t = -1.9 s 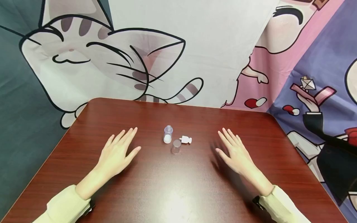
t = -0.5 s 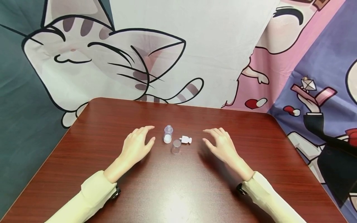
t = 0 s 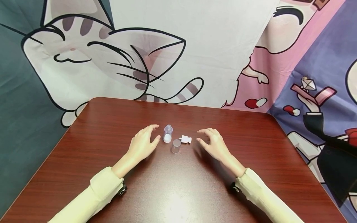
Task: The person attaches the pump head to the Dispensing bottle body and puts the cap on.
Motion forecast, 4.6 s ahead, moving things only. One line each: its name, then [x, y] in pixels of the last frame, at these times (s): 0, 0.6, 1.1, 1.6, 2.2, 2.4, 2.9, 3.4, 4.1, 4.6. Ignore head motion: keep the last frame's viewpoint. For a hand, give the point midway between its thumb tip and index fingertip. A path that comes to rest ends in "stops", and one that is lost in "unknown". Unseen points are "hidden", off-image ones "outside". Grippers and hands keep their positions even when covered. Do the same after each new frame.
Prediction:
left hand: [158, 132] [164, 132] [165, 132] [168, 132] stops
right hand: [198, 137] [192, 136] [188, 135] [187, 135] [185, 135] [184, 136] [183, 138] [182, 139] [182, 142] [182, 143]

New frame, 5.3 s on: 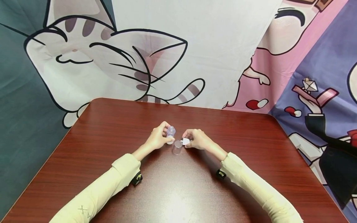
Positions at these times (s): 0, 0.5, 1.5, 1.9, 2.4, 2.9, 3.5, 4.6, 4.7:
white pump head: [186, 142] [186, 141] [187, 138] [187, 137] [186, 135] [187, 134] [186, 132] stops
right hand: [184, 144] [184, 144] [184, 140] [184, 139] [183, 136] [183, 135] [183, 133] stops

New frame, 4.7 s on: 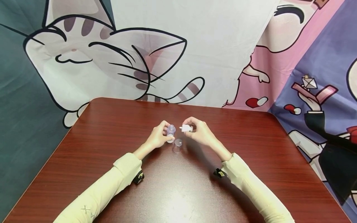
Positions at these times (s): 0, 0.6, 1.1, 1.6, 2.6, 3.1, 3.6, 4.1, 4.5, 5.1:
white pump head: [186, 128] [185, 127] [183, 125] [181, 125] [178, 125] [176, 125] [176, 124] [175, 124] stops
right hand: [183, 129] [183, 127] [180, 127] [178, 126] [176, 126] [175, 126] [174, 125] stops

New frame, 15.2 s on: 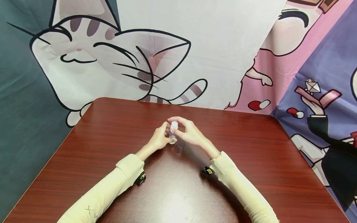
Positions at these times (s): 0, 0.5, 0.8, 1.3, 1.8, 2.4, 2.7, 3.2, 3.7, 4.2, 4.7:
right hand: [169, 125] [171, 126] [171, 125] [172, 125] [173, 126] [173, 126] [173, 126] [173, 126] [173, 126] [176, 127] [179, 135]

